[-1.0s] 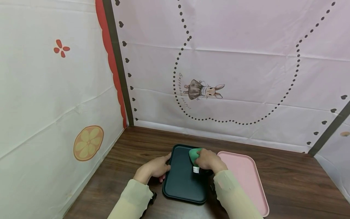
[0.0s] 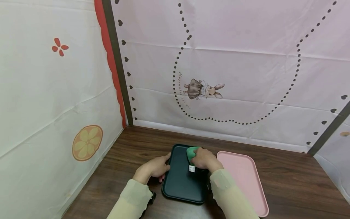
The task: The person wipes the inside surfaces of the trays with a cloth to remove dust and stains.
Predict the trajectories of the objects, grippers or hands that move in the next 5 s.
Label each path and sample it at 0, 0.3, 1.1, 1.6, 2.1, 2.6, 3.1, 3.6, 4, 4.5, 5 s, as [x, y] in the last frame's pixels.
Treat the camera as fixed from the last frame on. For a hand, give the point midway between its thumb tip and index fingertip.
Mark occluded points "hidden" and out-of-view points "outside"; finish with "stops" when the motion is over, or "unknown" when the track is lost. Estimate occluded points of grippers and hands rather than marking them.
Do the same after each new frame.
green cleaning cloth: [192, 155] [191, 154] [190, 154] [189, 156] [189, 158] [188, 161] [187, 165] [187, 168] [187, 169] [187, 171] [187, 172]
right hand: [186, 158] [184, 158] [182, 155] [182, 156] [182, 160] [181, 162] [181, 165] [180, 168] [180, 169] [179, 171] [179, 173]

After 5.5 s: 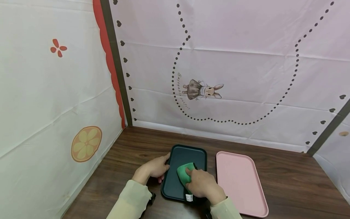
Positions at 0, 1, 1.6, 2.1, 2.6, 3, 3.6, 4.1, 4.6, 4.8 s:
green cleaning cloth: [186, 175] [184, 179] [184, 181] [184, 181] [182, 180] [180, 180] [178, 178] [179, 175] [180, 171] [180, 170]
right hand: [177, 176] [176, 182] [175, 183] [175, 183] [173, 183] [171, 183] [170, 180] [171, 176] [173, 172] [173, 170]

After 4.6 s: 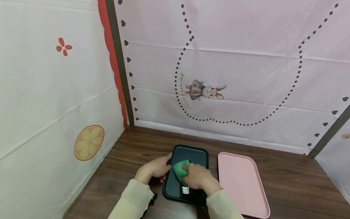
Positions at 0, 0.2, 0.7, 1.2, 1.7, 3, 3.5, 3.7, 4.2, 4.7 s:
green cleaning cloth: [182, 171] [182, 170] [182, 167] [182, 164] [181, 160] [181, 159] [182, 159] [184, 160] [188, 162] [193, 163]
right hand: [174, 171] [175, 170] [175, 167] [175, 164] [175, 160] [175, 158] [176, 158] [178, 159] [183, 160] [187, 161]

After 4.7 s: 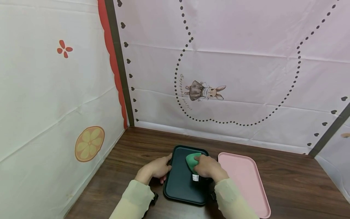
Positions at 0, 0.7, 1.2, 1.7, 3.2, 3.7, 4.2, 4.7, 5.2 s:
green cleaning cloth: [193, 163] [196, 164] [196, 167] [195, 170] [194, 177] [194, 180] stops
right hand: [188, 161] [189, 163] [189, 166] [188, 169] [187, 178] [186, 180] [186, 183] stops

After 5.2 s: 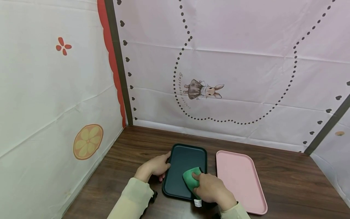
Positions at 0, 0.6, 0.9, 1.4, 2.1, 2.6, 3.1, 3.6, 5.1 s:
green cleaning cloth: [192, 180] [193, 180] [193, 179] [194, 177] [203, 173] [216, 172] [226, 172] [234, 175] [236, 179]
left hand: [165, 157] [165, 157] [165, 157] [165, 156] [169, 149] [185, 156] [201, 162] [210, 170] [210, 176]
right hand: [185, 181] [185, 180] [184, 179] [185, 177] [194, 171] [207, 168] [216, 169] [224, 172] [227, 177]

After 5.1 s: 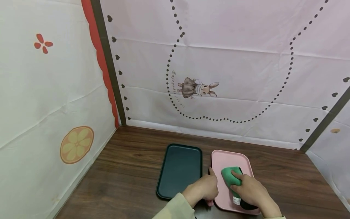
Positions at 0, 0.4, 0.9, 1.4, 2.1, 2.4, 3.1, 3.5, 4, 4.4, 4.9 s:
green cleaning cloth: [232, 179] [232, 180] [231, 180] [230, 180] [228, 182] [228, 183] [226, 186] [227, 189] [227, 192] [228, 194] [229, 195]
right hand: [223, 178] [222, 178] [222, 178] [221, 179] [219, 181] [218, 182] [216, 186] [216, 189] [215, 192] [218, 198] [219, 198]

